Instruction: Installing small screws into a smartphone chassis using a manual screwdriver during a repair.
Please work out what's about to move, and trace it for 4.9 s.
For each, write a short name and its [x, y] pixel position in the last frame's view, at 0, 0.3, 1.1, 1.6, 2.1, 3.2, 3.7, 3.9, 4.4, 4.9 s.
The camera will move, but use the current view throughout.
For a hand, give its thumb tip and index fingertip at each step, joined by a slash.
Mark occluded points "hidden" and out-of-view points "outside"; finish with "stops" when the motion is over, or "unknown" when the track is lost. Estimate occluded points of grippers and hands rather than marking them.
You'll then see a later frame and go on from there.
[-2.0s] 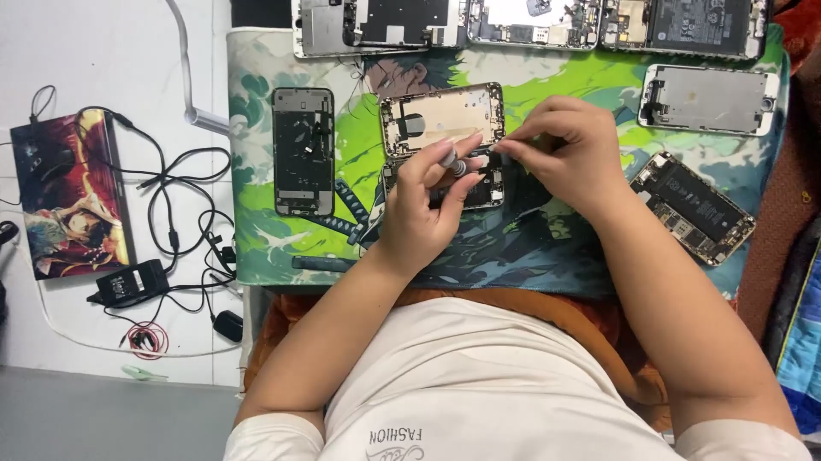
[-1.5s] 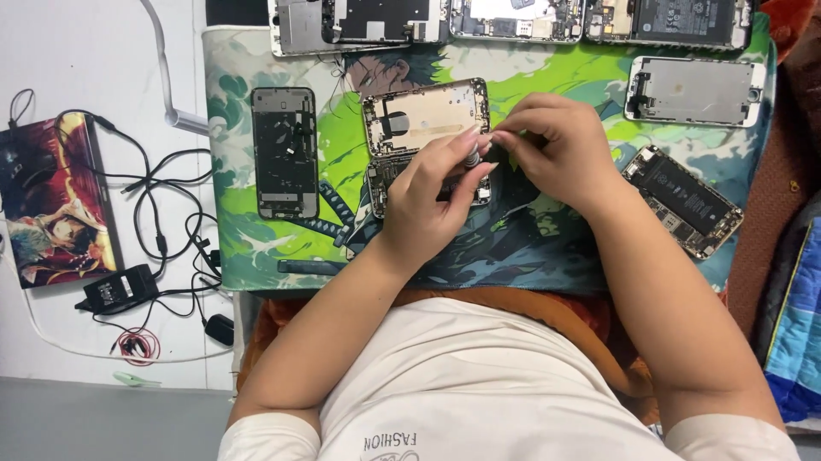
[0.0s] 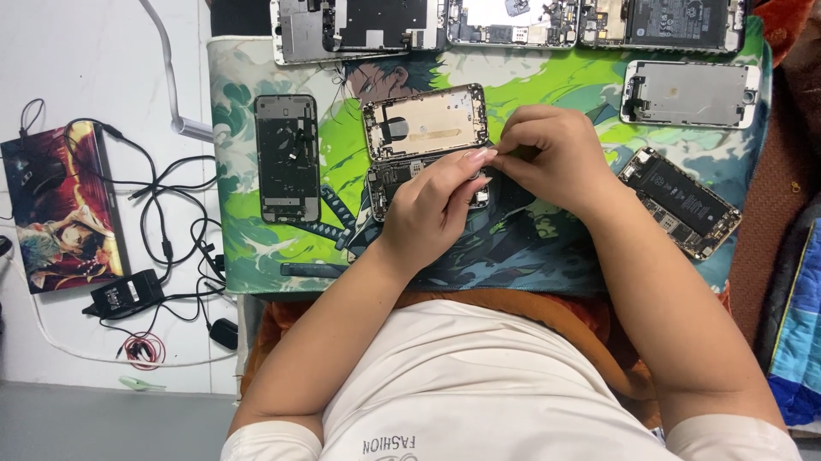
small gray precision screwdriver: hidden hidden [481, 175] [456, 161] [452, 154] [436, 148] [416, 145] [461, 172] hidden hidden
left hand: [485, 178]/[488, 150] [484, 176]/[491, 152] [471, 208]/[517, 171] [457, 174]/[436, 139] [464, 164]/[433, 130] [451, 161]/[407, 121] [432, 161]/[382, 124] [468, 186]/[449, 152] [482, 200]/[491, 172] [477, 201]/[494, 178]
right hand: [493, 153]/[501, 153] [491, 154]/[503, 154] [492, 154]/[501, 157] [488, 155]/[492, 155] [470, 159]/[478, 156] [473, 156]/[469, 157] [485, 150]/[491, 150] stops

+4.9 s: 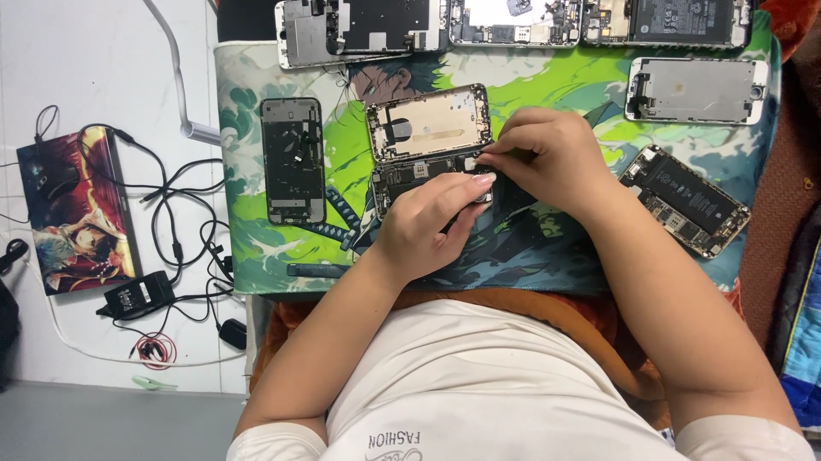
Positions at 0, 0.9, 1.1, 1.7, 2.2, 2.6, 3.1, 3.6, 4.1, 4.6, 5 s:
small gray precision screwdriver: hidden hidden [481, 208] [443, 170] [433, 158] [409, 147] [330, 133] [352, 140] [361, 140] stops
left hand: [478, 200]/[494, 178] [458, 227]/[496, 208] [461, 230]/[497, 221] [450, 181]/[420, 145] [443, 170]/[406, 139] [424, 160]/[373, 130] [350, 144]/[277, 120] [367, 148]/[306, 124] [380, 153]/[326, 122] stops
right hand: [489, 153]/[491, 152] [491, 150]/[494, 153] [489, 151]/[492, 154] [486, 150]/[490, 151] [465, 160]/[467, 161] [505, 121]/[504, 123] [466, 116]/[466, 119] [427, 121]/[439, 123] [433, 113]/[440, 124] [430, 129]/[434, 127] [427, 131]/[429, 127]

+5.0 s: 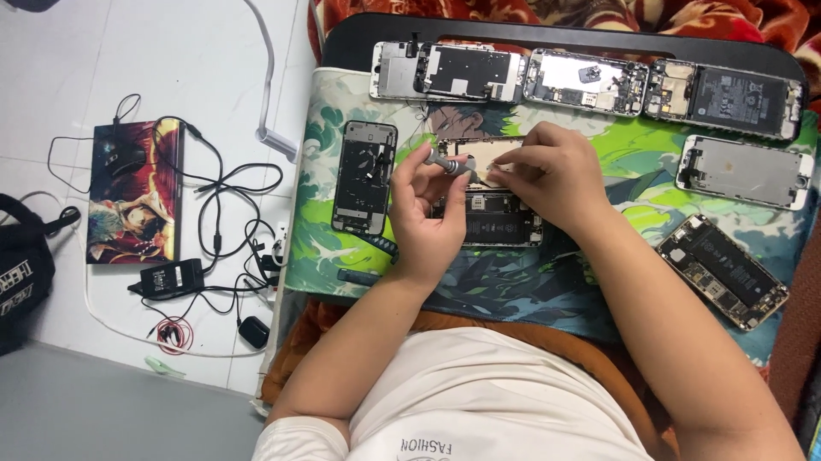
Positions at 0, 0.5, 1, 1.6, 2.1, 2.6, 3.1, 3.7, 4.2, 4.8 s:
small gray precision screwdriver: [453, 166] [451, 152] [513, 146] [512, 147] [516, 151] [509, 153] [488, 171] [500, 175] [477, 163] [489, 168]
left hand: [466, 179]/[426, 145] [460, 164]/[424, 130] [517, 159]/[510, 116] [516, 161]/[505, 116] [522, 167]/[513, 124] [512, 167]/[499, 122] [494, 185]/[482, 149] [506, 187]/[503, 152] [485, 176]/[456, 135] [497, 180]/[474, 138]
right hand: [498, 169]/[501, 166] [557, 131]/[543, 154] [551, 157]/[549, 159] [531, 178]/[533, 167] [531, 172]/[532, 171] [530, 178]/[534, 159] [529, 244]/[539, 186] [525, 240]/[533, 187] stops

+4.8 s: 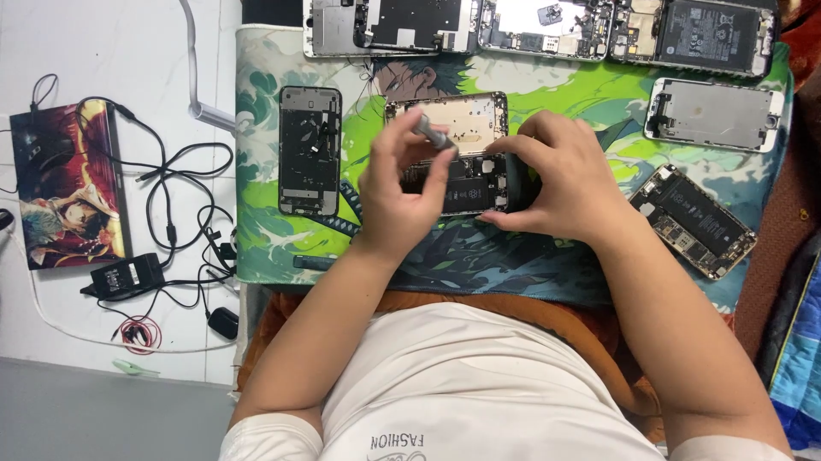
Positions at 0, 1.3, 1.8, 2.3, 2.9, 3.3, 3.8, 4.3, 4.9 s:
small gray precision screwdriver: [439, 138] [469, 152] [469, 148] [469, 154] [475, 163] [480, 165] [480, 168] [471, 157] [471, 155]
left hand: [450, 150]/[417, 105] [474, 165]/[464, 124] [476, 163]/[468, 124] [480, 168]/[469, 130] [488, 176]/[476, 142] [492, 175]/[483, 144] [491, 177]/[487, 144] [480, 170]/[475, 135] [480, 169]/[475, 135]
right hand: [483, 213]/[489, 151] [484, 212]/[492, 152] [484, 211]/[491, 153] [483, 202]/[493, 155] [492, 180]/[495, 174] [493, 176]/[495, 175] [491, 178]/[496, 177] [488, 208]/[495, 153] [486, 213]/[492, 153]

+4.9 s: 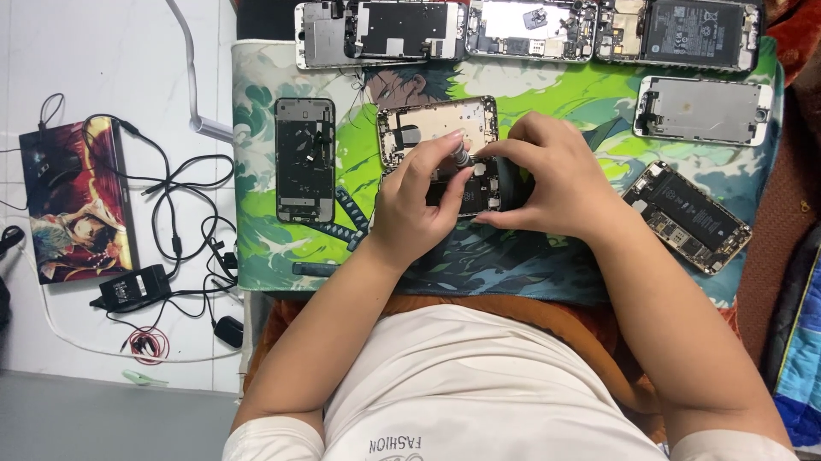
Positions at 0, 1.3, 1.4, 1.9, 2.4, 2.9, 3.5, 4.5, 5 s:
small gray precision screwdriver: [459, 155] hidden hidden hidden hidden [434, 110] [440, 115] [427, 116] [445, 131]
left hand: [470, 168]/[461, 134] [492, 165]/[494, 173] [494, 172]/[501, 177] [504, 172]/[490, 173] [495, 179]/[511, 150] [445, 130]/[420, 82] [450, 135]/[431, 88] [442, 134]/[414, 88] [454, 143]/[438, 102]
right hand: [479, 212]/[483, 152] [483, 209]/[488, 153] [483, 208]/[489, 155] [480, 207]/[491, 152] [483, 207]/[493, 152] [479, 211]/[482, 157] [478, 190]/[483, 148] [463, 143]/[464, 138] [467, 145]/[470, 145]

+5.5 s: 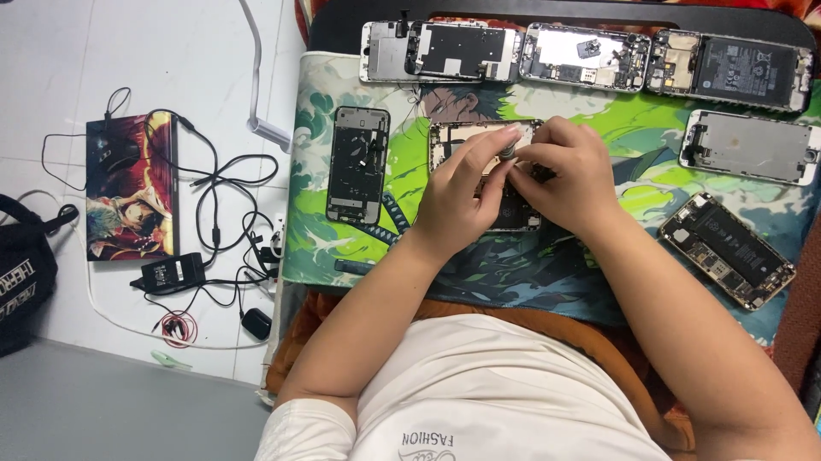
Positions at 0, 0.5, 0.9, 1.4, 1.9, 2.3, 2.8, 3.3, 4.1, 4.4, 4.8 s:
small gray precision screwdriver: [507, 150] [463, 149] [472, 145] [484, 149] [484, 149] [485, 150] hidden hidden hidden hidden hidden
left hand: [510, 162]/[518, 127] [476, 164]/[442, 120] [482, 164]/[456, 119] [495, 166]/[475, 123] [493, 168]/[475, 125] [493, 169]/[478, 127] [529, 172]/[532, 148] [533, 164]/[538, 163] [528, 161]/[531, 162] [537, 159]/[535, 154] [527, 158]/[524, 161]
right hand: [515, 164]/[519, 162] [517, 222]/[527, 160] [515, 223]/[526, 168] stops

